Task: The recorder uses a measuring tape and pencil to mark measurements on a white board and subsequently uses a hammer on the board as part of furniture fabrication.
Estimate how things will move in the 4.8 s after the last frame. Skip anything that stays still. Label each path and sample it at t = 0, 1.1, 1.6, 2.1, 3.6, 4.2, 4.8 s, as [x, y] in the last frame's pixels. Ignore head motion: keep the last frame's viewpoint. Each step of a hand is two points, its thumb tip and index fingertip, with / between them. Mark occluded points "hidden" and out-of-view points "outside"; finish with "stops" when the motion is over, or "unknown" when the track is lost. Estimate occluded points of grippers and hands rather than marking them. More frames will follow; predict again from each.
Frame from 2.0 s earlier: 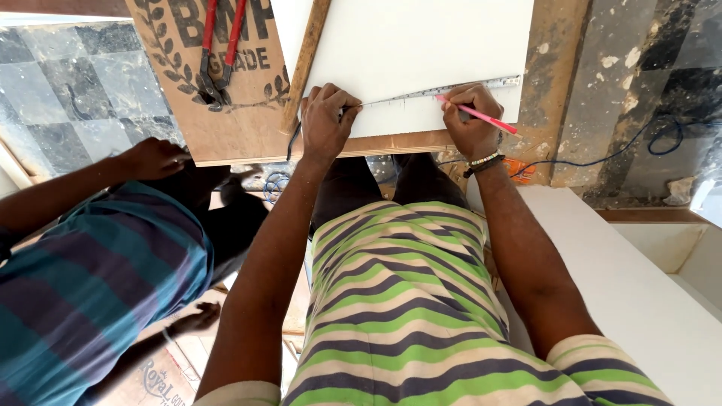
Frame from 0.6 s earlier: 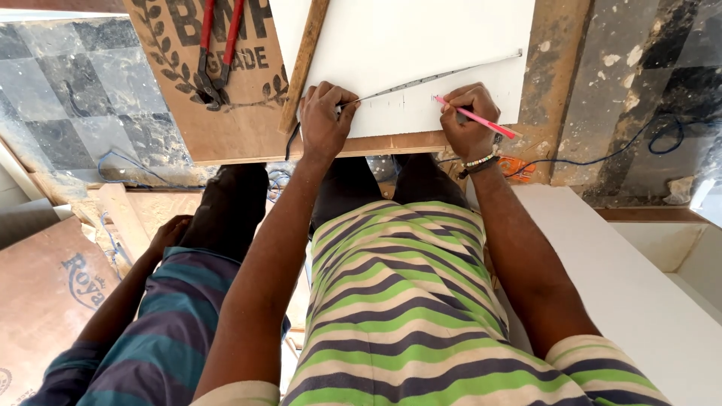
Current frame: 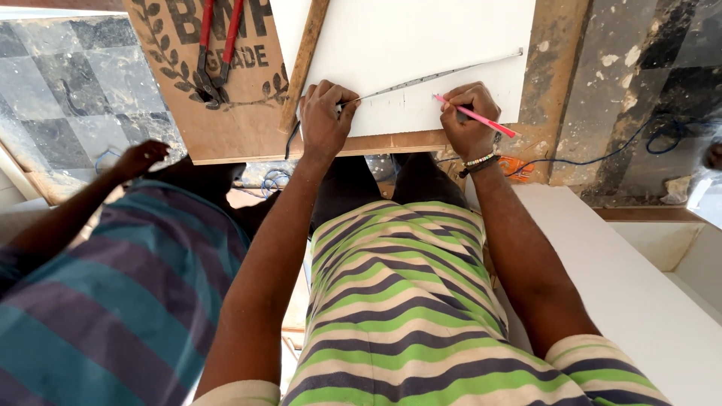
white measuring tape: [417, 81] [418, 82] [425, 80] [398, 69] [387, 102] [380, 107] [376, 102]
pink pencil: [476, 116] [478, 119] [527, 118] [549, 131] [449, 109] [438, 108] [436, 109]
left hand: [358, 102]/[354, 102] [359, 104]/[353, 104] [361, 103]/[356, 103] [339, 102]/[336, 100] [327, 111]/[323, 108] [320, 117]/[316, 112] [316, 110]/[312, 105]
right hand: [447, 101]/[455, 104] [450, 103]/[456, 105] [503, 105]/[503, 103] [535, 107]/[525, 99] [455, 98]/[453, 102] [439, 101]/[446, 100] [439, 100]/[447, 98]

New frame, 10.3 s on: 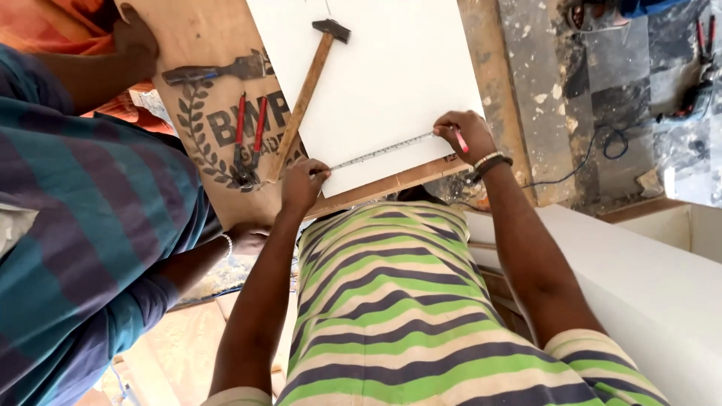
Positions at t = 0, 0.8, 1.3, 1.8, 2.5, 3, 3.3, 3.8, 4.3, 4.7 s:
pink pencil: [460, 140] [468, 145] [441, 143] [442, 143] [442, 147] [443, 147] [443, 147] [444, 144] [447, 142] [458, 134]
right hand: [432, 127]/[436, 126] [450, 125]/[453, 121] [429, 130]/[429, 129] [427, 132]/[431, 131] [426, 137]/[429, 134] [428, 139]/[432, 137] [427, 139]/[433, 137] [429, 135]/[436, 132] [430, 132]/[437, 129] [438, 125]/[442, 123]

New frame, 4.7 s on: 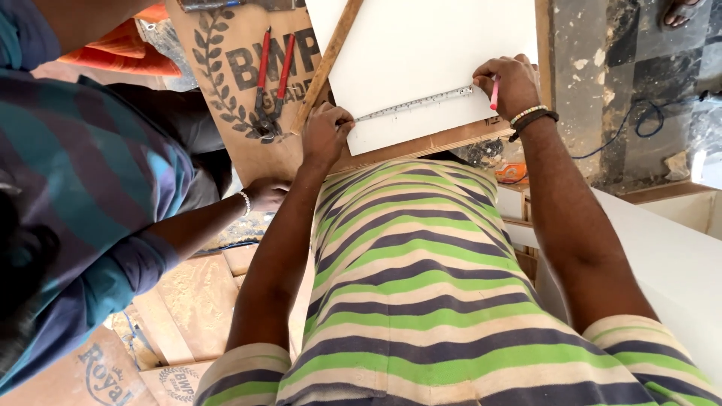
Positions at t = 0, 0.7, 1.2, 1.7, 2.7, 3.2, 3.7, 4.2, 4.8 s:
white measuring tape: [408, 105] [406, 102] [398, 105] [400, 105] [395, 106] [399, 105] [288, 93] [309, 174] [314, 171]
pink pencil: [494, 94] [482, 101] [494, 113] [450, 115] [445, 113] [449, 113] [502, 99] [432, 117] [434, 118]
left hand: [354, 123]/[350, 122] [352, 122]/[349, 121] [348, 124]/[345, 122] [349, 125]/[346, 124] [348, 125]/[344, 124] [349, 124]/[345, 124] [312, 128]/[320, 133] [311, 155]/[313, 155] [313, 152]/[316, 155]
right hand: [473, 82]/[477, 80] [465, 87]/[470, 83] [487, 83]/[462, 94] [423, 116]/[419, 113] [419, 112]/[414, 109] [422, 114]/[418, 113] [471, 89]/[467, 90] [413, 108]/[411, 106] [415, 105]/[413, 106]

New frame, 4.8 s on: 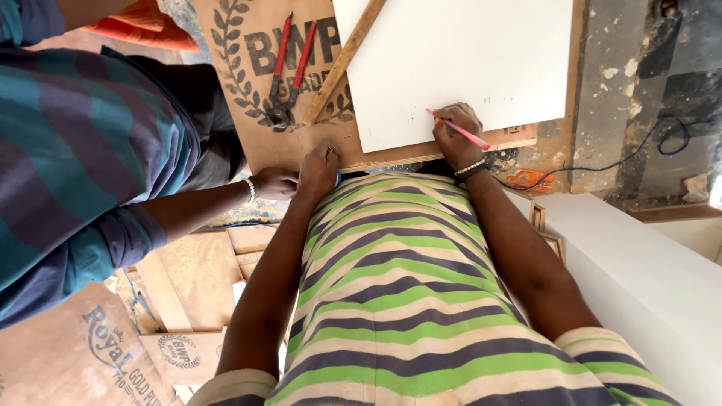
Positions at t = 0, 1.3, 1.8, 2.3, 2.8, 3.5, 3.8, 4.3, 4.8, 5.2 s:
white measuring tape: [336, 178] [299, 181] stops
wooden-handled hammer: [347, 52] [397, 40] [488, 115] [520, 163] [513, 165] [512, 152] [505, 158] [521, 158] [531, 170] [526, 172]
left hand: [332, 151]/[335, 154] [382, 132]/[390, 133] [333, 104]/[330, 96] [323, 81]/[318, 77] [310, 83]/[311, 80] [397, 124]/[398, 117] [390, 105]/[388, 104] [393, 111]/[394, 106] stops
right hand: [441, 115]/[438, 116] outside [486, 150]/[488, 124] [502, 196]/[509, 177] [500, 196]/[504, 178] [510, 181]/[511, 152] [508, 188]/[508, 161] [521, 172]/[498, 152] [523, 209]/[509, 196] [523, 212]/[511, 196]

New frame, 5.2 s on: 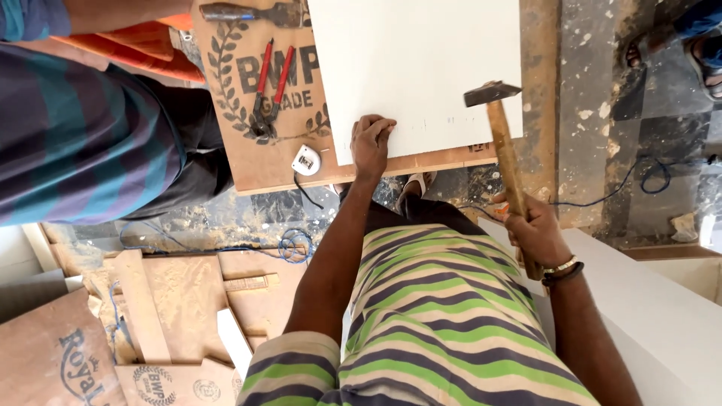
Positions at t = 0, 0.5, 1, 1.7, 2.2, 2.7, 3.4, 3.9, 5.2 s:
wooden-handled hammer: [509, 169] [492, 173] [489, 169] [455, 164] [431, 162] [432, 167] [440, 167] [436, 165] [431, 166]
right hand: [509, 217]/[498, 203] [498, 215]/[487, 203] [496, 214]/[486, 204] [478, 211]/[481, 205] [455, 213]/[460, 182] [460, 211]/[462, 192] [464, 216]/[465, 194] [455, 211]/[459, 194] [456, 206]/[460, 194]

